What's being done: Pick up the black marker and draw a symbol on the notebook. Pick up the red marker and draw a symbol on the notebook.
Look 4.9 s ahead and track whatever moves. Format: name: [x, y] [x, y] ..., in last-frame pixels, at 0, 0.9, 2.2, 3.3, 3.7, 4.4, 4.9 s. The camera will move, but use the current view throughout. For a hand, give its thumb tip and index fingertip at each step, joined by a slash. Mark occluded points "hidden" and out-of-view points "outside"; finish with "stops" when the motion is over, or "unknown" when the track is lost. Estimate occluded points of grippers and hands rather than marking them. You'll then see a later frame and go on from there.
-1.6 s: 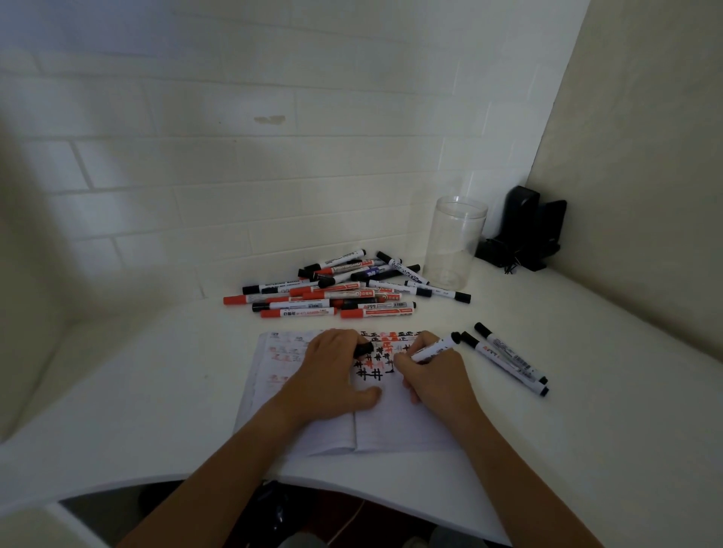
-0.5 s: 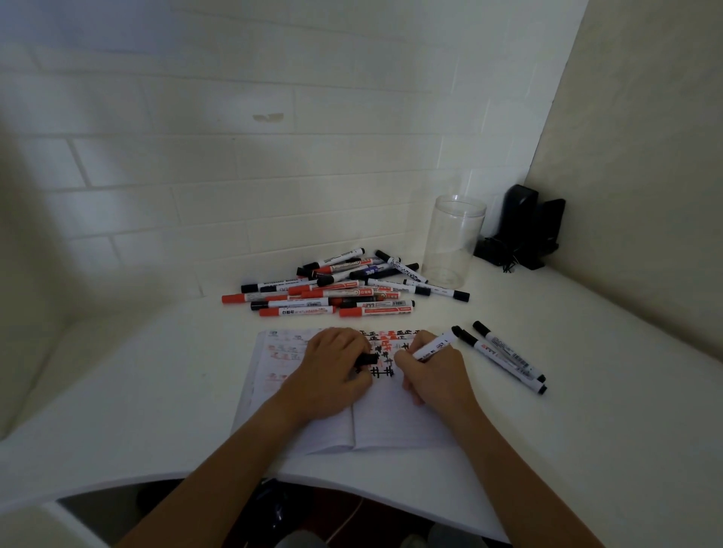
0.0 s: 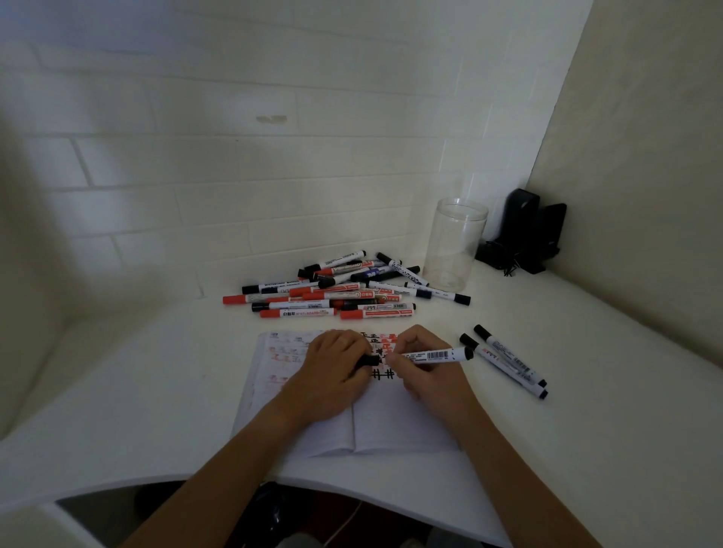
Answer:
black-capped whiteboard marker: [432, 356] [382, 360] [470, 356] [491, 364] stops
red-capped marker with red label: [376, 314] [376, 314] [376, 314] [375, 341] [375, 362] [401, 333] [427, 340]
left hand: [366, 364]/[367, 360] [368, 354]/[377, 345] [370, 339]/[373, 338] [362, 342]/[365, 352] [368, 347]/[365, 365] [352, 332]/[351, 350] [359, 366]/[357, 357]
right hand: [390, 355]/[398, 356] [382, 363]/[377, 352] [436, 336]/[450, 352] [390, 357]/[384, 350] [374, 360]/[385, 363] [407, 344]/[399, 322] [418, 337]/[422, 339]

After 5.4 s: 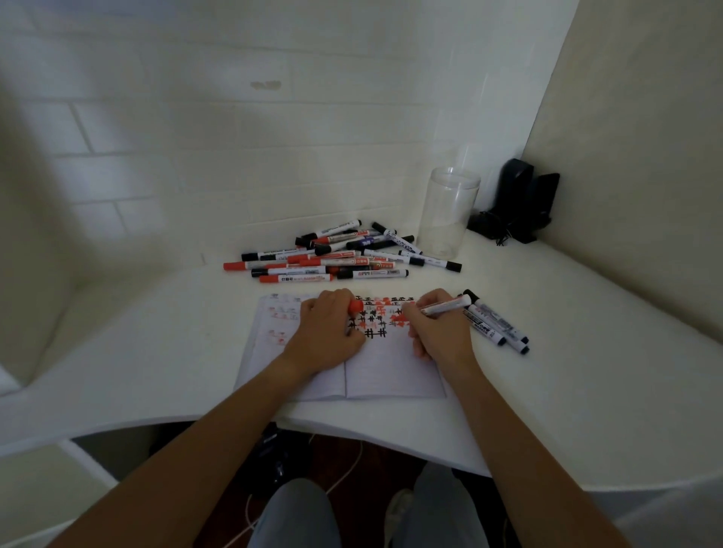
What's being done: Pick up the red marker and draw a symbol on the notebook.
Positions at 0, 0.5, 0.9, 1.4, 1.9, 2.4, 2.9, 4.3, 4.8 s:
red-capped marker with red label: [441, 307] [439, 308] [438, 308] [437, 309] [420, 310] [393, 306] [376, 315] [378, 316] [423, 326]
left hand: [355, 329]/[351, 316] [356, 328]/[351, 316] [356, 327]/[351, 316] [357, 326]/[352, 318] [357, 324]/[358, 318] [355, 310]/[356, 313] [363, 312]/[362, 275] [363, 317]/[372, 297] [355, 321]/[366, 315]
right hand: [407, 304]/[417, 315] [408, 313]/[419, 322] [407, 312]/[418, 322] [407, 312]/[418, 323] [387, 305]/[396, 309] [406, 299]/[400, 294] [374, 317]/[367, 303] [371, 315]/[381, 320] [382, 310]/[411, 335]

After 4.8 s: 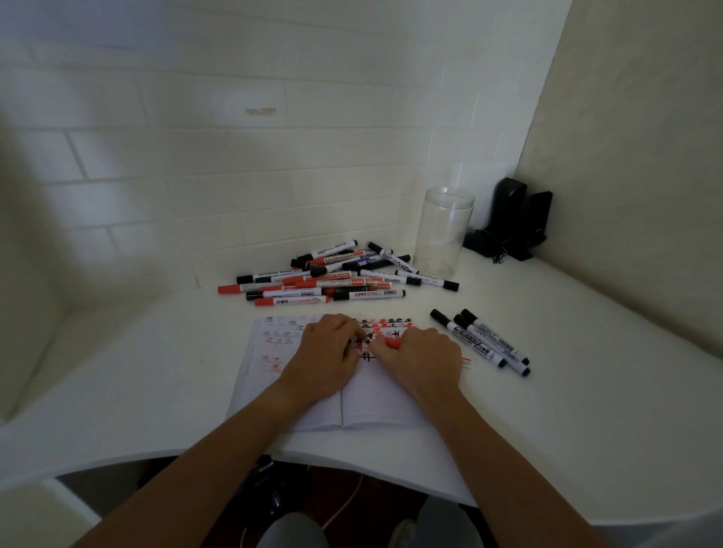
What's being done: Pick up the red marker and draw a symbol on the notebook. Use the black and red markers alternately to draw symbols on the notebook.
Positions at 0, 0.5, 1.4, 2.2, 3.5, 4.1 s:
red-capped marker with red label: [420, 350] [439, 329] [468, 346] stops
black-capped white marker: [368, 295] [368, 295] [379, 297] [372, 332] [409, 337] [407, 325]
left hand: [352, 345]/[363, 338] [350, 330]/[362, 329] [353, 298]/[359, 295] [366, 331]/[361, 344] [352, 320]/[352, 331] [364, 339]/[358, 338]
right hand: [379, 333]/[409, 359] [437, 339]/[438, 321] [404, 334]/[399, 324] [377, 339]/[376, 329] [394, 329]/[394, 317] [400, 324]/[407, 320]

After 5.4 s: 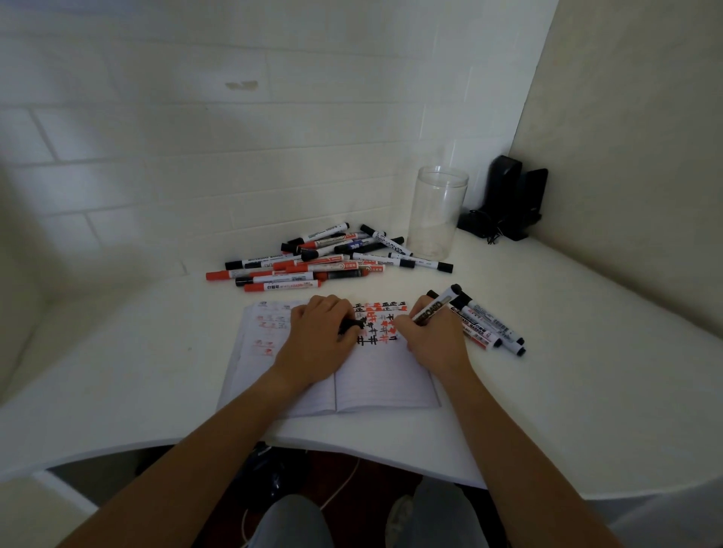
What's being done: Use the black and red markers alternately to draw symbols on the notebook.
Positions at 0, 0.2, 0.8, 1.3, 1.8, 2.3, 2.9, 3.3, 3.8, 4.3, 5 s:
black-capped white marker: [435, 305] [436, 305] [433, 304] [420, 324] [399, 323] [375, 317] [410, 344] [424, 346] [440, 321] [473, 334] [473, 334]
white marker with red cap and end: [282, 286] [282, 286] [282, 286] [282, 286] [282, 286] [282, 286] [282, 286] [282, 286] [282, 286] [282, 286] [373, 304]
left hand: [358, 324]/[352, 319] [358, 323]/[353, 319] [357, 325]/[358, 316] [354, 319]/[362, 311] [364, 321]/[371, 310] [354, 316]/[358, 305] [349, 328]/[371, 296] [340, 328]/[359, 307] [342, 329]/[361, 328] [280, 294]/[290, 277] [360, 300]/[369, 291]
right hand: [401, 321]/[415, 330] [403, 316]/[416, 328] [402, 319]/[417, 330] [390, 309]/[387, 317] [376, 318]/[388, 314] [388, 309]/[386, 317] [356, 319]/[371, 317] [370, 320]/[386, 324] [426, 313]/[421, 302] [401, 320]/[397, 322] [395, 315]/[396, 295]

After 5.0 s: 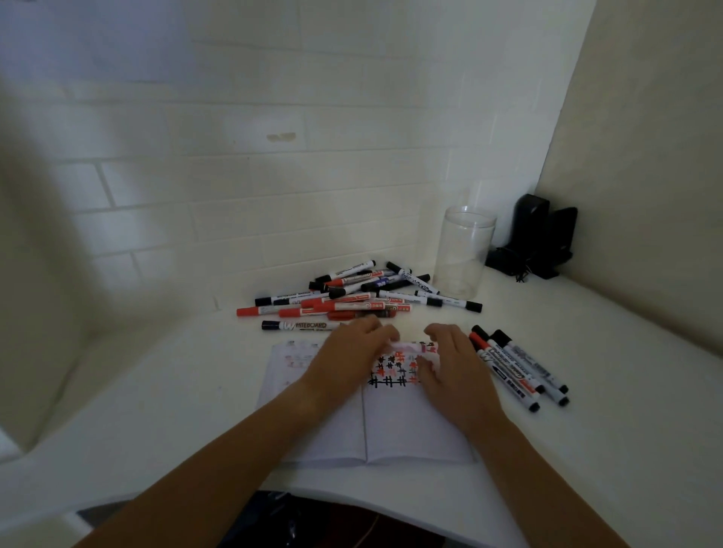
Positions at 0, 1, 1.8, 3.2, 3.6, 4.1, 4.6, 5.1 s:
white marker with red cap and end: [403, 347] [398, 362] [428, 351] [475, 359] [475, 357] [475, 353] [460, 362] [433, 363]
left hand: [388, 342]/[398, 332] [375, 360]/[386, 358] [381, 344]/[379, 354] [382, 344]/[378, 355] [384, 344]/[380, 356] [381, 349]/[384, 352] [381, 357]/[385, 349] [394, 360]/[397, 352]
right hand: [424, 358]/[425, 337] [396, 363]/[399, 346] [451, 342]/[435, 322] [440, 362]/[453, 376] [443, 360]/[453, 378] [442, 364]/[454, 377] [434, 343]/[421, 346] [413, 359]/[411, 355]

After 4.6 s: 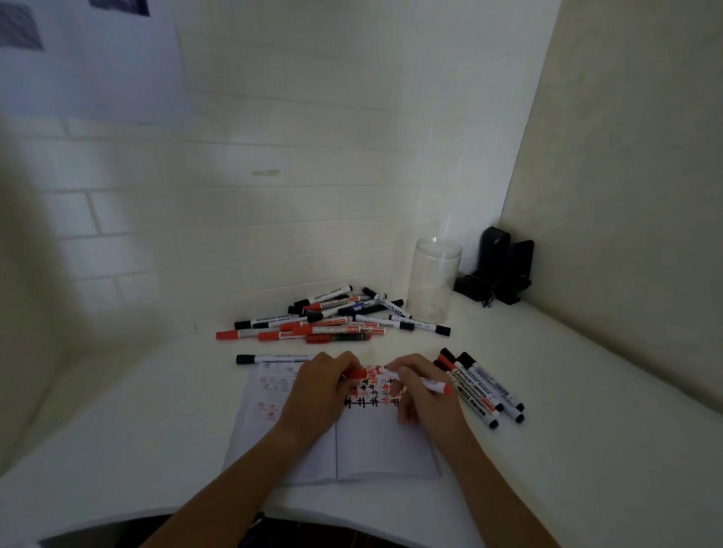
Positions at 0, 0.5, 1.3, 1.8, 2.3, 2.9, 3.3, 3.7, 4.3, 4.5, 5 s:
white marker with red cap and end: [420, 382] [398, 384] [374, 380] [428, 398] [436, 394] [444, 395] [433, 389] stops
black-capped white marker: [277, 359] [277, 359] [277, 359] [277, 359] [277, 359] [314, 344] [368, 375] [387, 391] [387, 396] [388, 391] [385, 390]
left hand: [356, 378]/[359, 371] [367, 381]/[370, 373] [355, 376]/[364, 364] [339, 375]/[352, 364] [319, 364]/[341, 357] [309, 362]/[321, 345] [348, 371]/[350, 368] [362, 381]/[360, 384] [357, 377]/[353, 388] [354, 375]/[354, 381] [357, 377]/[359, 380]
right hand: [403, 365]/[392, 368] [384, 379]/[382, 376] [368, 382]/[370, 378] [380, 370]/[408, 401] [402, 373]/[417, 370] [409, 377]/[405, 368] [388, 381]/[388, 376] [369, 391]/[365, 380] [355, 392]/[364, 384] [358, 386]/[365, 383] [363, 389]/[361, 378]

